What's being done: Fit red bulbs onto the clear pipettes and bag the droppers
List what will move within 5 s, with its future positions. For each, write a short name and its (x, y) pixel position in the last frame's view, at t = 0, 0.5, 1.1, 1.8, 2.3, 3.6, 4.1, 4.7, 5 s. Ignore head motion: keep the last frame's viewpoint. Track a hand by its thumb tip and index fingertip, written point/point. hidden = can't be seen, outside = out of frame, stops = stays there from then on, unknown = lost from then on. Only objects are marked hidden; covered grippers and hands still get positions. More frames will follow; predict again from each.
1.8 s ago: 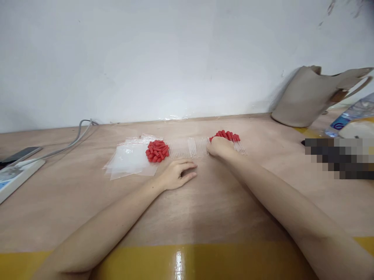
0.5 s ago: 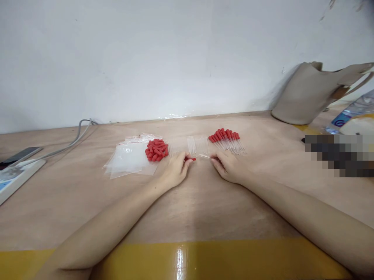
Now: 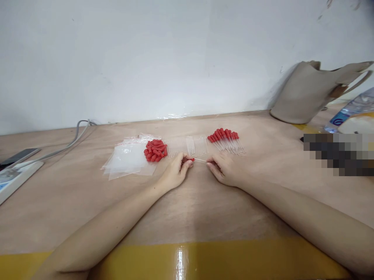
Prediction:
clear pipette: (202, 161) (203, 166) (203, 162) (201, 167) (210, 155) hidden hidden hidden hidden
red rubber bulb: (192, 159) (193, 167) (190, 164) (191, 167) (200, 150) hidden hidden hidden hidden
left hand: (191, 161)/(192, 161) (195, 169)/(197, 170) (196, 166)/(196, 164) (196, 170)/(196, 169) (194, 166)/(193, 154) (194, 168)/(196, 167) (195, 167)/(196, 167) (167, 139)/(163, 142) (155, 146)/(148, 146)
right hand: (209, 165)/(210, 166) (209, 166)/(207, 170) (209, 163)/(208, 164) (206, 167)/(206, 169) (213, 155)/(214, 160) (208, 143)/(215, 144) (207, 143)/(209, 143) (210, 160)/(211, 158) (210, 164)/(213, 164)

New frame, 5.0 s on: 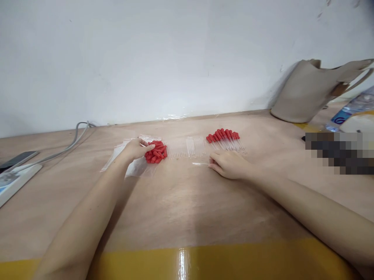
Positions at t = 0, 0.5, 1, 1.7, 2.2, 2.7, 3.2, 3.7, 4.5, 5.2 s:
clear pipette: (201, 164) (200, 165) (201, 164) (201, 163) (202, 157) (201, 160) (203, 166) (203, 163) (201, 167) (220, 136)
red rubber bulb: hidden hidden hidden (154, 142) (190, 161) (190, 160) (194, 167) (191, 165) (191, 167) (214, 130)
left hand: (155, 148)/(147, 148) (154, 145)/(145, 147) (159, 146)/(154, 146) (164, 142)/(161, 143) (195, 165)/(194, 161) (194, 163)/(194, 164) (197, 168)/(200, 171) (197, 168)/(198, 163) (197, 170)/(198, 167) (193, 165)/(199, 164)
right hand: (211, 164)/(214, 165) (206, 165)/(210, 165) (207, 164)/(210, 166) (207, 164)/(211, 165) (210, 159)/(207, 159) (209, 162)/(206, 162) (210, 164)/(206, 166) (210, 163)/(209, 165) (206, 165)/(209, 172) (221, 136)/(223, 144)

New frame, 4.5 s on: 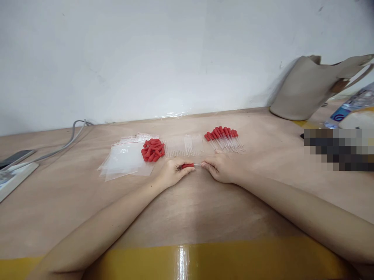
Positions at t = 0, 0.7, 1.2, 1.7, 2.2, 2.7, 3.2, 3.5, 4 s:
clear pipette: (198, 165) (218, 134) hidden hidden hidden hidden hidden hidden hidden
red rubber bulb: (188, 166) (212, 128) hidden hidden hidden hidden hidden hidden hidden
clear pipette: hidden hidden hidden hidden (200, 135) (209, 155) (207, 156) (203, 156) (200, 159)
red rubber bulb: hidden hidden hidden hidden hidden hidden (161, 143) (191, 160) (191, 159)
left hand: (195, 168)/(196, 165) (191, 163)/(196, 162) (192, 166)/(196, 165) (193, 167)/(196, 166) (188, 163)/(193, 162) (154, 149)/(145, 150) (164, 146)/(160, 146) (193, 162)/(194, 163) (193, 161)/(196, 161)
right hand: (203, 164)/(206, 170) (219, 134)/(221, 142) (211, 140)/(216, 144) (201, 141)/(202, 141) (201, 142)/(201, 141) (212, 156)/(213, 158) (213, 157)/(211, 158) (211, 160)/(205, 158) (208, 162)/(201, 161)

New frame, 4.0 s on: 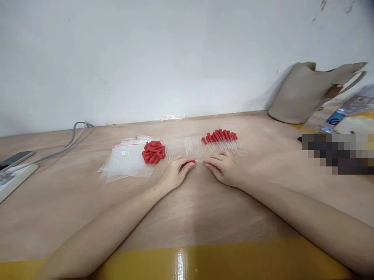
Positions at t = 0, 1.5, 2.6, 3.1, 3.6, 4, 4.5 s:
clear pipette: (200, 161) (200, 167) (217, 146) hidden hidden hidden hidden
red rubber bulb: (192, 161) (191, 168) (213, 139) hidden hidden hidden hidden
clear pipette: hidden hidden hidden hidden hidden (198, 138) (209, 152)
left hand: (193, 163)/(196, 163) (196, 171)/(198, 169) (194, 167)/(196, 168) (194, 168)/(195, 168) (194, 168)/(196, 169) (193, 166)/(194, 165) (155, 143)/(153, 142)
right hand: (208, 164)/(201, 163) (207, 166)/(207, 170) (218, 143)/(220, 149) (209, 141)/(216, 145) (199, 144)/(200, 144) (204, 144)/(204, 143) (216, 155)/(211, 154)

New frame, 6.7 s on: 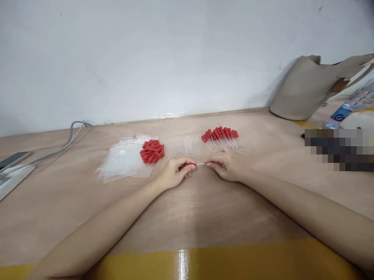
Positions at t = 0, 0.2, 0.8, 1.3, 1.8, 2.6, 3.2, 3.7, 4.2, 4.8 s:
clear pipette: (202, 164) (202, 164) (200, 165) (200, 166) (226, 133) hidden hidden hidden hidden hidden
red rubber bulb: (191, 165) (191, 165) (190, 166) (190, 167) (222, 123) hidden hidden hidden hidden hidden
clear pipette: hidden hidden hidden hidden hidden hidden hidden (207, 142) (213, 150) (210, 155)
red rubber bulb: hidden hidden hidden hidden hidden hidden hidden hidden (150, 147) (192, 161)
left hand: (195, 166)/(196, 168) (196, 167)/(197, 169) (197, 169)/(197, 169) (196, 170)/(198, 167) (194, 166)/(195, 167) (195, 170)/(196, 172) (195, 170)/(196, 172) (183, 152)/(177, 156) (154, 149)/(154, 150) (191, 161)/(195, 156)
right hand: (209, 164)/(204, 166) (209, 163)/(205, 165) (204, 165)/(204, 169) (202, 165)/(207, 174) (225, 135)/(224, 138) (213, 137)/(217, 143) (201, 146)/(201, 144) (213, 146)/(211, 143) (217, 153)/(214, 152) (215, 157)/(214, 157)

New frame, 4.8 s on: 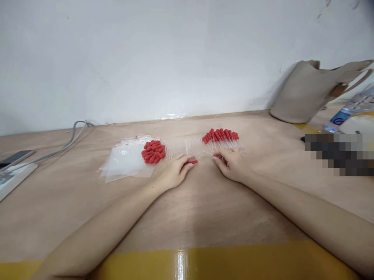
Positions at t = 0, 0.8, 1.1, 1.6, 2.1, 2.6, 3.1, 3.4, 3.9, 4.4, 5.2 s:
clear pipette: (210, 156) (202, 163) (204, 168) (203, 163) (203, 165) (201, 169) (201, 168) (203, 166) (228, 125) (235, 138) hidden
red rubber bulb: (193, 162) (192, 162) (195, 169) (192, 165) (191, 166) (191, 170) (191, 169) (192, 166) (219, 120) (228, 130) hidden
left hand: (192, 162)/(195, 157) (195, 164)/(196, 165) (196, 170)/(198, 171) (196, 169)/(197, 167) (196, 169)/(197, 168) (197, 173)/(197, 170) (197, 172)/(197, 169) (196, 169)/(197, 161) (194, 169)/(196, 162) (194, 169)/(196, 163) (195, 169)/(196, 167)
right hand: (216, 159)/(214, 159) (209, 166)/(207, 168) (209, 168)/(207, 170) (211, 164)/(208, 167) (210, 164)/(210, 167) (207, 168)/(208, 172) (204, 167)/(211, 176) (209, 166)/(213, 172) (231, 126)/(227, 126) (234, 135)/(231, 134) (232, 144)/(232, 147)

